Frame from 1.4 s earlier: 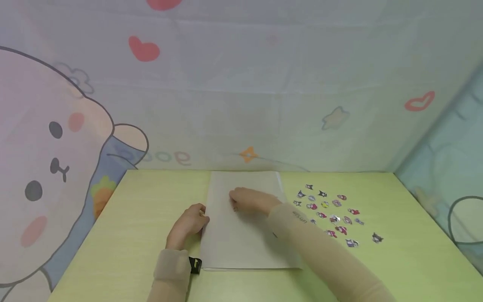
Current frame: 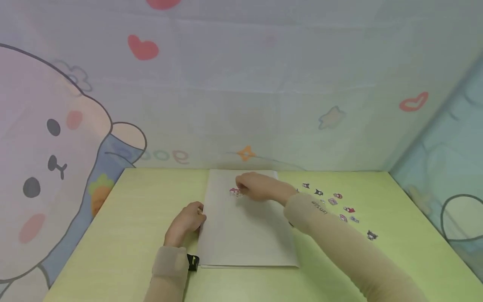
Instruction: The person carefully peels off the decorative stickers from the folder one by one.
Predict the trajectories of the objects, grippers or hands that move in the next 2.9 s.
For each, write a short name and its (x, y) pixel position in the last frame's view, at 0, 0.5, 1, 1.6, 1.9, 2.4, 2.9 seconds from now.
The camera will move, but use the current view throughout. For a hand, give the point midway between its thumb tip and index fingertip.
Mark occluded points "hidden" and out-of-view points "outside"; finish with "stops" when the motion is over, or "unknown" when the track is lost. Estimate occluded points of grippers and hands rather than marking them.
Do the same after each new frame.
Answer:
right hand: (250, 188) (298, 207) (308, 229) (308, 223) (290, 206) (249, 188) (242, 186)

